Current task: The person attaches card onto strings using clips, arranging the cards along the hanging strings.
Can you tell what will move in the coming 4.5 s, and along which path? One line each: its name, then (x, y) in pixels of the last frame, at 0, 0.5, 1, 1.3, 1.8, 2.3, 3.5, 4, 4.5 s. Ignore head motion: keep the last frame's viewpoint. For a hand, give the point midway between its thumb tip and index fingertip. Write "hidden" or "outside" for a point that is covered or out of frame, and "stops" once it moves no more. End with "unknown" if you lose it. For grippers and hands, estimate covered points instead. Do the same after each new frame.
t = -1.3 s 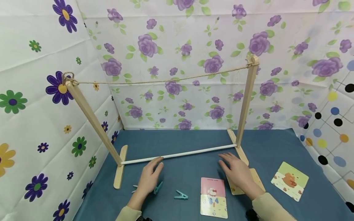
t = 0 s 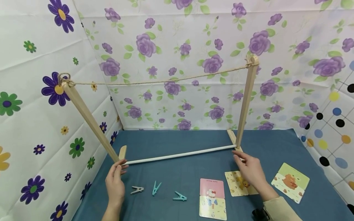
left hand: (121, 159) (110, 160) (105, 157) (104, 154) (103, 151) (104, 149) (107, 148) (109, 149) (110, 149)
right hand: (230, 151) (235, 148) (241, 139) (242, 133) (242, 127) (240, 122) stops

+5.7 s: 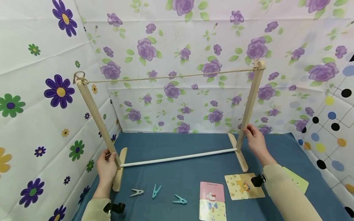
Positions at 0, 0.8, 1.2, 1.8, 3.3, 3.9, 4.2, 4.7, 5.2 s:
wooden rack with string and white crossbar: (179, 158) (183, 156) (186, 154) (191, 152) (196, 150) stops
left hand: (112, 149) (117, 145) (121, 141) (128, 136) (135, 131) (135, 131) (134, 131) (134, 132) (133, 139)
right hand: (240, 125) (244, 124) (248, 125) (253, 125) (259, 126) (260, 126) (260, 126) (260, 126) (259, 132)

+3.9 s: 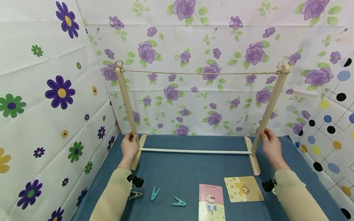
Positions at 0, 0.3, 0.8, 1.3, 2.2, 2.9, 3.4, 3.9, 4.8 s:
left hand: (134, 133) (134, 132) (133, 134) (132, 141) (143, 155) (158, 167) (167, 175) (175, 191) (178, 199)
right hand: (258, 128) (258, 128) (258, 128) (257, 134) (254, 149) (248, 162) (249, 167) (248, 172) (248, 179)

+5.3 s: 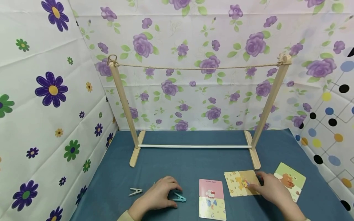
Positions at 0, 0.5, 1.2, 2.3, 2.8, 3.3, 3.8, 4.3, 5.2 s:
teal clip: (180, 198) (180, 198) (180, 198) (180, 198) (180, 197) (180, 195) (180, 192) stops
yellow lion card: (243, 184) (243, 184) (243, 184) (243, 184) (243, 183) (243, 182) (243, 179) (242, 179) (240, 173)
left hand: (179, 196) (178, 196) (176, 197) (176, 196) (176, 194) (177, 193) (177, 189) stops
right hand: (247, 178) (246, 180) (246, 180) (246, 180) (246, 179) (244, 175) (248, 173) (245, 169) (245, 165)

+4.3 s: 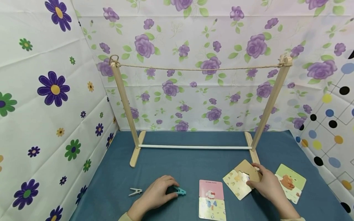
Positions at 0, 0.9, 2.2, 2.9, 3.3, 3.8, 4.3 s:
teal clip: (180, 192) (180, 191) (180, 181) (184, 167) (187, 158) (192, 148) (197, 141)
yellow lion card: (242, 180) (241, 174) (237, 170) (237, 165) (237, 160) (236, 153) (237, 149)
left hand: (177, 189) (177, 188) (177, 178) (180, 164) (182, 155) (187, 146) (191, 139)
right hand: (245, 170) (245, 166) (239, 171) (241, 164) (242, 159) (241, 153) (242, 149)

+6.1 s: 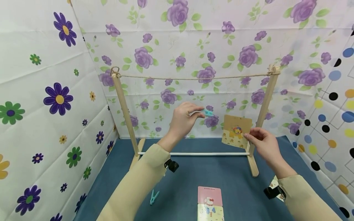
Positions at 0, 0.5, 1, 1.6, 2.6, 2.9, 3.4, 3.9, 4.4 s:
teal clip: (208, 113) (214, 97) (222, 87) (228, 72) (240, 69) (240, 72) (240, 75) (240, 77) (240, 79)
yellow lion card: (237, 131) (237, 123) (238, 114) (239, 106) (240, 98) stops
left hand: (202, 112) (208, 97) (216, 85) (222, 72) (235, 67) (236, 69) (236, 71) (236, 74) (236, 76)
right hand: (243, 132) (243, 124) (243, 114) (246, 107) (248, 97) stops

